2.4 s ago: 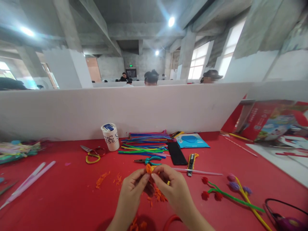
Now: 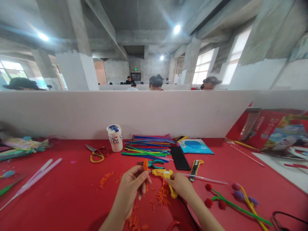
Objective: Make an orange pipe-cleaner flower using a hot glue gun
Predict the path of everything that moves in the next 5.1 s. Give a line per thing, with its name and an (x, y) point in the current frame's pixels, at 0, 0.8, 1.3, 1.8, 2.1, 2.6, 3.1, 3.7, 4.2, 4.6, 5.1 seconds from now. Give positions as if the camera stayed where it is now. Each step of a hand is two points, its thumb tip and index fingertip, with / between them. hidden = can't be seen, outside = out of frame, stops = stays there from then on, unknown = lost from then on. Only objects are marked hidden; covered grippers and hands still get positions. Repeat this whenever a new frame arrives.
orange pipe-cleaner flower: (146, 166) (140, 162) (141, 163) (141, 162) (140, 163) (138, 161) (140, 162) (143, 165) (146, 167) (155, 176) (156, 177)
yellow hot glue gun: (165, 175) (172, 169) (167, 173) (167, 173) (167, 174) (169, 166) (163, 175) (170, 172) stops
short orange pipe-cleaner piece: hidden hidden hidden hidden hidden hidden hidden hidden (164, 170) (159, 176) (159, 175)
left hand: (149, 171)/(148, 177) (141, 167)/(144, 172) (142, 167)/(146, 171) (142, 167)/(146, 171) (142, 167)/(146, 173) (139, 165)/(142, 169) (140, 166)/(143, 170) (144, 170)/(147, 173) (146, 172)/(148, 177) (155, 180)/(155, 188) (156, 182)/(156, 191)
right hand: (167, 176)/(170, 180) (167, 174)/(166, 182) (162, 178)/(161, 182) (161, 179)/(159, 180) (161, 179)/(159, 180) (164, 170)/(170, 184) (166, 181)/(166, 182) (156, 195)/(152, 195) (169, 171)/(164, 171) (162, 179)/(161, 182) (162, 176)/(163, 178)

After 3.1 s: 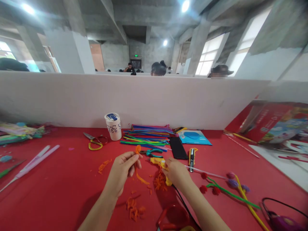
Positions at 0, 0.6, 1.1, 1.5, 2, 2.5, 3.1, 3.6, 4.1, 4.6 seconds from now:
orange pipe-cleaner flower: (138, 150) (141, 153) (144, 156) (153, 164) (155, 166) (153, 164) (153, 163) (153, 163) (153, 163) (150, 159)
yellow hot glue gun: (161, 164) (169, 161) stops
short orange pipe-cleaner piece: hidden hidden (163, 159) (157, 164) (157, 163) hidden hidden hidden hidden hidden
left hand: (139, 155)/(141, 159) (142, 158)/(145, 161) (144, 160)/(147, 166) (153, 168)/(153, 175) (155, 170)/(154, 178) (155, 169)/(153, 178) (156, 168)/(157, 177) (156, 168)/(156, 176) (153, 168)/(156, 171) (151, 164)/(154, 169)
right hand: (163, 169)/(163, 169) (153, 182)/(149, 181) (168, 160)/(163, 160) (161, 167)/(159, 170) (161, 165)/(161, 167) (158, 168)/(155, 163) (158, 168)/(155, 164) (158, 168)/(155, 164) (159, 169)/(157, 165) (162, 164)/(161, 161)

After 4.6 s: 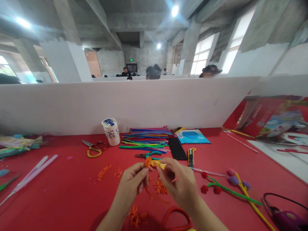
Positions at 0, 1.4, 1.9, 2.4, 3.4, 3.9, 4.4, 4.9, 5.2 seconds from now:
orange pipe-cleaner flower: (148, 163) (136, 155) (136, 156) (137, 156) (133, 153) (135, 155) (137, 156) (150, 169) (153, 169)
yellow hot glue gun: (160, 165) (167, 167) (164, 169) (160, 169) (162, 163) (160, 166) (161, 171) stops
left hand: (149, 168)/(152, 173) (137, 159)/(142, 162) (138, 160)/(143, 163) (138, 160)/(142, 165) (136, 158)/(139, 162) (137, 159)/(142, 162) (138, 161)/(143, 164) (151, 174)/(154, 179) (155, 175)/(159, 181)
right hand: (160, 167)/(158, 164) (159, 172)/(160, 173) (156, 173)/(156, 171) (156, 174)/(158, 177) (161, 164)/(164, 176) (163, 169)/(167, 173) (151, 191)/(152, 194) (165, 178)/(160, 179) (162, 179)/(159, 180)

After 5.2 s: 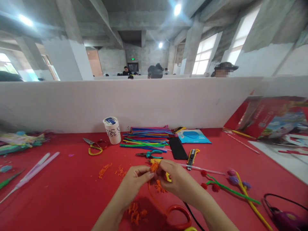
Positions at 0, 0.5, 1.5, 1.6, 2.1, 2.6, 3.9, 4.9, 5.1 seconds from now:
orange pipe-cleaner flower: (154, 167) (148, 162) (151, 165) (152, 165) (152, 165) (152, 164) (139, 154) stops
yellow hot glue gun: (165, 168) (165, 168) (165, 168) (165, 168) (165, 168) (165, 168) (161, 158) (165, 167) (165, 167)
left hand: (156, 173)/(159, 179) (151, 168)/(155, 171) (154, 171)/(156, 181) (155, 171)/(156, 182) (154, 171)/(156, 181) (155, 171)/(156, 181) (139, 159)/(142, 163) stops
right hand: (162, 177)/(160, 178) (159, 162)/(160, 167) (158, 169)/(154, 165) (158, 169)/(154, 164) (158, 171)/(155, 164) (159, 170)/(155, 163) (164, 160)/(167, 165) (160, 174)/(163, 175) (159, 175)/(164, 178)

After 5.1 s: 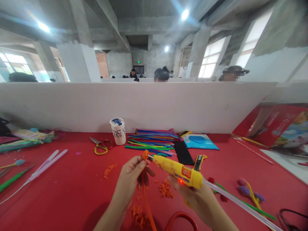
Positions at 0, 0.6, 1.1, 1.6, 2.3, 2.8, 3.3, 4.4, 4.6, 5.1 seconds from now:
orange pipe-cleaner flower: (145, 156) (145, 157) (146, 156) (145, 155) (145, 155) (149, 159) (155, 163) (160, 168) stops
yellow hot glue gun: (180, 171) (179, 171) (179, 171) (177, 172) (169, 168) (174, 174) stops
short orange pipe-cleaner piece: hidden hidden hidden hidden hidden (157, 172) (161, 170) (165, 169) (165, 169) hidden
left hand: (146, 161)/(148, 165) (147, 160)/(149, 165) (147, 160)/(149, 165) (146, 160)/(147, 166) (144, 160)/(147, 165) (149, 163)/(151, 167) (155, 169)/(159, 172) (161, 174)/(164, 182) (161, 175)/(164, 182) (160, 173)/(163, 181)
right hand: (167, 178)/(172, 182) (168, 178)/(176, 185) (167, 179)/(176, 187) (166, 180)/(176, 188) (170, 170)/(171, 173) (159, 173)/(158, 176) (163, 173)/(161, 171) (169, 171)/(169, 175) (169, 170)/(169, 176) (168, 173)/(165, 167)

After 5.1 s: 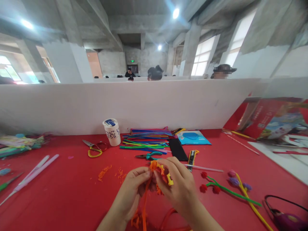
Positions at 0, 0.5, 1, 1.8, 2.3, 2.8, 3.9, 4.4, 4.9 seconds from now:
orange pipe-cleaner flower: (153, 167) (153, 167) (154, 166) (152, 164) (145, 161) (139, 156) stops
yellow hot glue gun: (165, 171) (165, 171) (165, 171) (165, 171) (163, 166) (168, 150) (170, 164) stops
left hand: (152, 172)/(156, 179) (154, 172)/(157, 181) (154, 173)/(158, 177) (152, 171)/(154, 178) (147, 167)/(149, 170) (140, 162)/(143, 165) stops
right hand: (160, 171)/(157, 165) (158, 172)/(155, 166) (160, 172)/(157, 168) (165, 168)/(160, 164) (163, 168)/(170, 173) (168, 154)/(169, 156) (160, 170)/(162, 178) (161, 170)/(166, 182) (160, 170)/(158, 173)

